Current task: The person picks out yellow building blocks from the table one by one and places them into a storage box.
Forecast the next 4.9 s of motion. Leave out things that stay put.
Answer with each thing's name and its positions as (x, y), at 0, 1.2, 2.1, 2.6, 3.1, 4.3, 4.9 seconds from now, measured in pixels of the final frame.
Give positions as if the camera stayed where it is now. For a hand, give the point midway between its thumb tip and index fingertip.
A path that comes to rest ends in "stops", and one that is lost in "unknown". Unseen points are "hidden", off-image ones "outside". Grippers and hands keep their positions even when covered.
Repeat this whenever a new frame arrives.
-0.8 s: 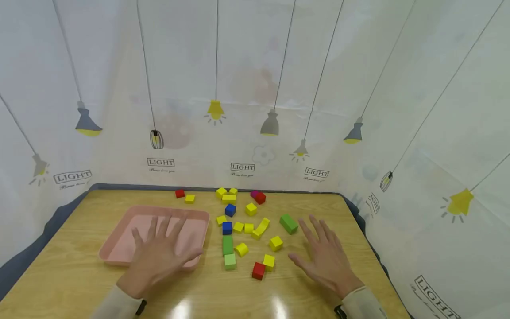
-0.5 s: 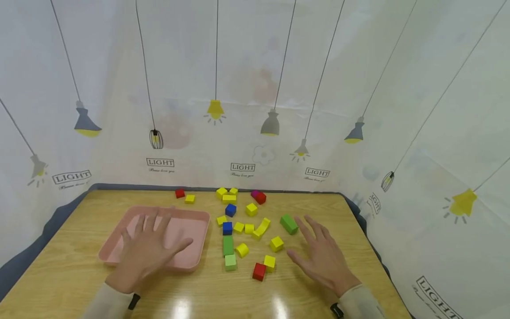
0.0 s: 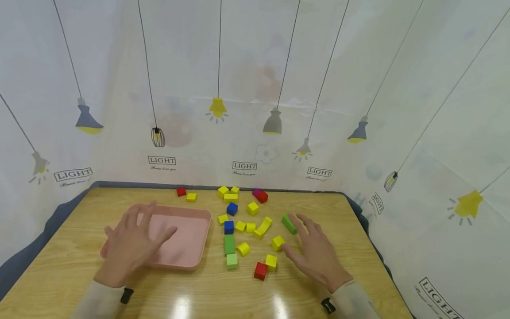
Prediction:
yellow cube block: (278, 243) (278, 243) (278, 242) (278, 240) (250, 230) (178, 255) (179, 255)
left hand: (171, 212) (133, 214) (124, 225) stops
right hand: (284, 225) (274, 233) (274, 239) (273, 238) (246, 229) (180, 249) (204, 236)

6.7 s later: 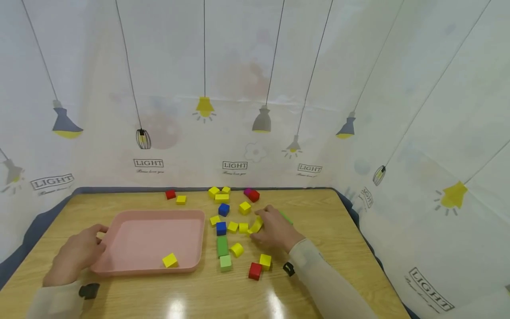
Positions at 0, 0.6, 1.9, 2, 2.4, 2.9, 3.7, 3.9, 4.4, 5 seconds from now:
yellow arch block: (256, 226) (256, 226) (221, 221) (215, 223) (202, 229) (188, 239) (191, 248) stops
left hand: (112, 237) (112, 236) (117, 227) stops
right hand: (253, 222) (253, 223) (221, 217) (217, 218) (202, 225) (189, 235) (189, 238) (195, 234) (225, 229) (256, 242)

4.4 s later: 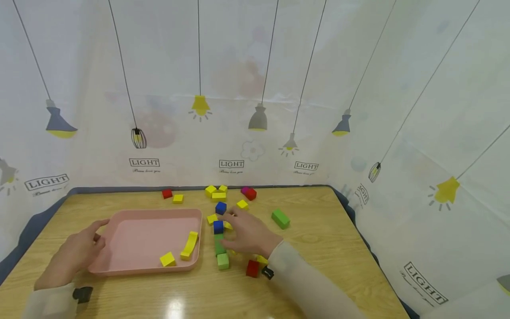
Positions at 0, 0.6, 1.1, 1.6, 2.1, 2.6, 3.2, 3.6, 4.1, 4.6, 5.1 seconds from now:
yellow cube block: (261, 260) (261, 260) (261, 260) (263, 258) (262, 258) (261, 256) (262, 254) (256, 249) (227, 240) (192, 240) (154, 249)
right hand: (222, 227) (253, 240) (263, 252) (261, 253) (260, 253) (259, 253) (258, 250) (253, 244) (225, 238) (192, 238) (156, 247)

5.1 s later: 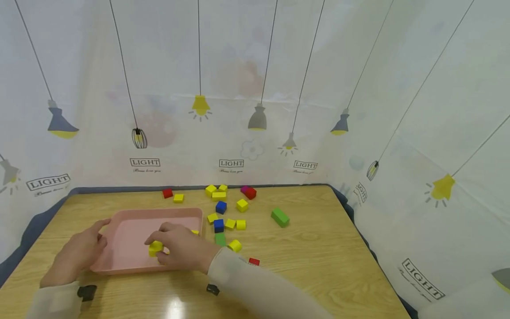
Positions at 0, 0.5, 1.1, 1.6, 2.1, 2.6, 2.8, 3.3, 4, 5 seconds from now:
yellow cube block: (155, 248) (137, 257) (142, 251) (147, 247) stops
right hand: (158, 246) (138, 256) (137, 259) (150, 248) (175, 227) (211, 208) (222, 204) (235, 200) stops

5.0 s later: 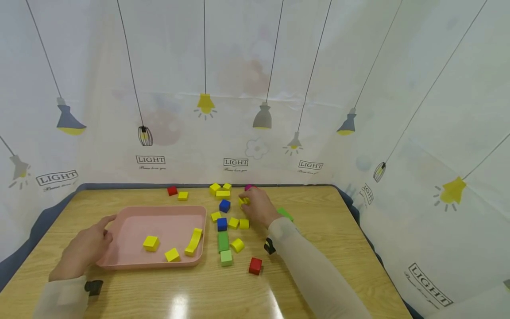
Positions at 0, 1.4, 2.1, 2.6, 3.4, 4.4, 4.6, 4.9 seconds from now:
yellow cube block: (244, 201) (218, 201) (202, 207) (190, 213) (175, 230) (180, 234) stops
right hand: (242, 199) (217, 199) (202, 205) (190, 213) (177, 231) (191, 218) (201, 213) (210, 210)

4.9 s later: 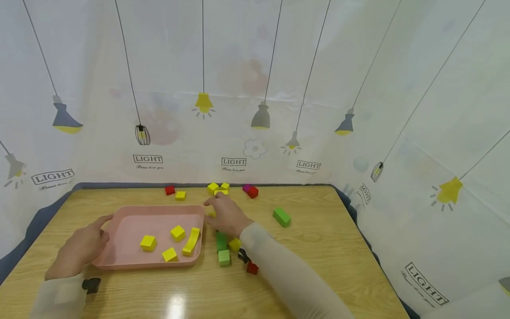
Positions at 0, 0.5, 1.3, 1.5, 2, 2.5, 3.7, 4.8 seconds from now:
small flat yellow block: (213, 214) (213, 214) (212, 217) (211, 217) (211, 216) (211, 213) (195, 216) (194, 224)
right hand: (208, 209) (210, 211) (211, 216) (212, 216) (211, 215) (211, 212) (195, 215) (198, 214)

